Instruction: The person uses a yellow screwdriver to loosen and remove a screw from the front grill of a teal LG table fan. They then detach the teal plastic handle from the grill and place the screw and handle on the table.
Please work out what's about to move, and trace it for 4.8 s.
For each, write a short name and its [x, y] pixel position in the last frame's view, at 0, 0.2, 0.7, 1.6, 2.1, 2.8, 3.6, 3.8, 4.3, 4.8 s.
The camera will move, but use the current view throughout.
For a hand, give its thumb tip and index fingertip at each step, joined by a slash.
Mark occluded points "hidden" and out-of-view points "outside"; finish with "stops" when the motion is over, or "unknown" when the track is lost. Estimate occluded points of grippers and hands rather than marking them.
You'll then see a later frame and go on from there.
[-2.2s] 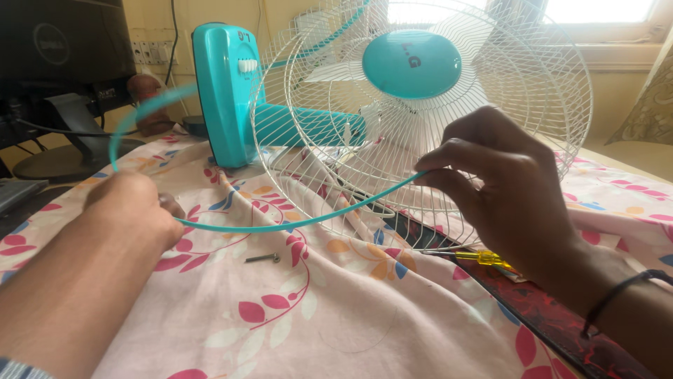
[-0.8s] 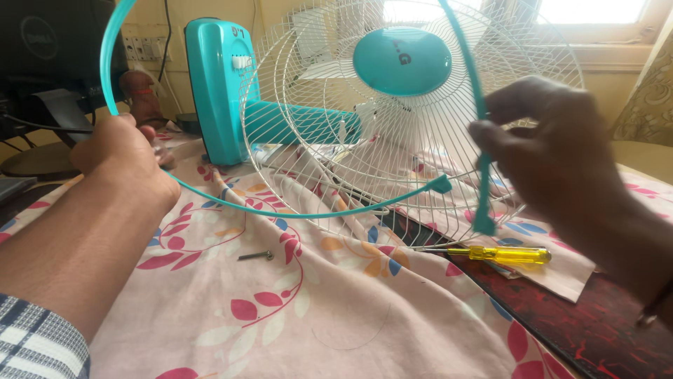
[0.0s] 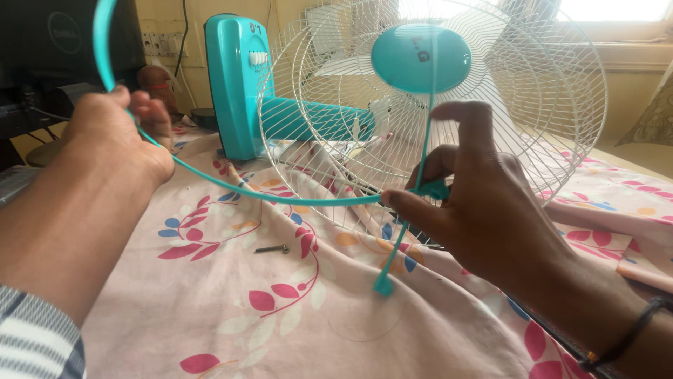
teal plastic grill ring (handle): [101, 37] [143, 46] [146, 50] [154, 59] [90, 66] [154, 76] [134, 79] [135, 82] [150, 91] [129, 76]
left hand: [117, 87]/[130, 90] [146, 69]/[167, 72] [255, 130]/[254, 134] [305, 172]/[259, 171] [180, 189]/[172, 203] [200, 176]/[187, 211] [257, 178]/[240, 197] [253, 170]/[235, 156] [279, 161]/[250, 113] [231, 183]/[212, 173]
right hand: [389, 196]/[437, 126] [390, 183]/[458, 89] [368, 185]/[426, 108] [334, 178]/[362, 159] [364, 183]/[362, 196] [383, 185]/[378, 192] [532, 143]/[541, 128] [530, 151]/[577, 123] [538, 147]/[597, 161] [529, 148]/[553, 172]

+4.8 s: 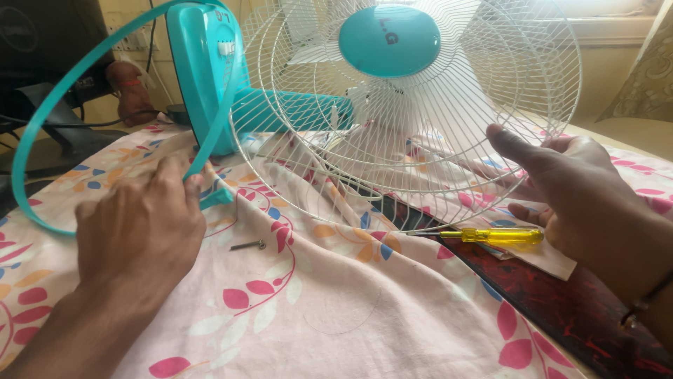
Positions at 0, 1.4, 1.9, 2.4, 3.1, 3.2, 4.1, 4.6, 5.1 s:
teal plastic grill ring (handle): [71, 74] [147, 57] stops
white wire front grill with teal LG cap: [397, 88] [404, 59] [418, 68] [410, 70] [419, 66] [423, 65] stops
yellow screwdriver: [481, 235] [481, 235] [481, 235] [481, 235] [481, 235] [481, 235] [492, 234] [479, 216] [432, 297]
pink floral cloth: [503, 205] [503, 205] [503, 205] [539, 190] [562, 200] [570, 201] [589, 166] [581, 168] [541, 194]
left hand: [197, 182]/[177, 172] [338, 81]/[254, 70] [374, 105]/[332, 39] [407, 192]/[412, 105] [397, 187]/[400, 110] [399, 185]/[400, 108] [390, 182]/[395, 109] [388, 178]/[396, 110] [382, 172]/[392, 109]
right hand: [497, 131]/[523, 154] [492, 88]/[495, 130] [537, 129]/[550, 157] [550, 191]/[553, 195] [610, 226]/[614, 228] [615, 229]/[617, 226] [516, 252]/[515, 232] [507, 246]/[519, 254] [443, 322]/[462, 316]

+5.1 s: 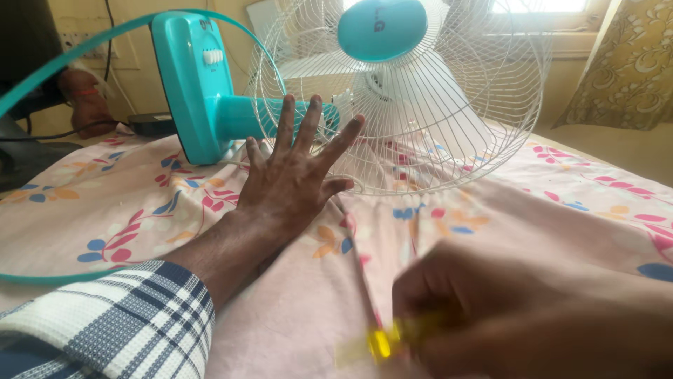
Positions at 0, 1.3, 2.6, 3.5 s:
teal plastic grill ring (handle): [58, 63] [34, 90] outside [22, 140]
yellow screwdriver: [405, 332] [473, 244] stops
pink floral cloth: [515, 216] [512, 278] stops
left hand: [353, 186]/[361, 120] [258, 169]/[229, 173] [117, 120]/[99, 131] [123, 205]/[77, 203]
right hand: [417, 359]/[438, 350] [493, 144]/[518, 144] [487, 123]/[482, 141] [495, 112]/[495, 109]

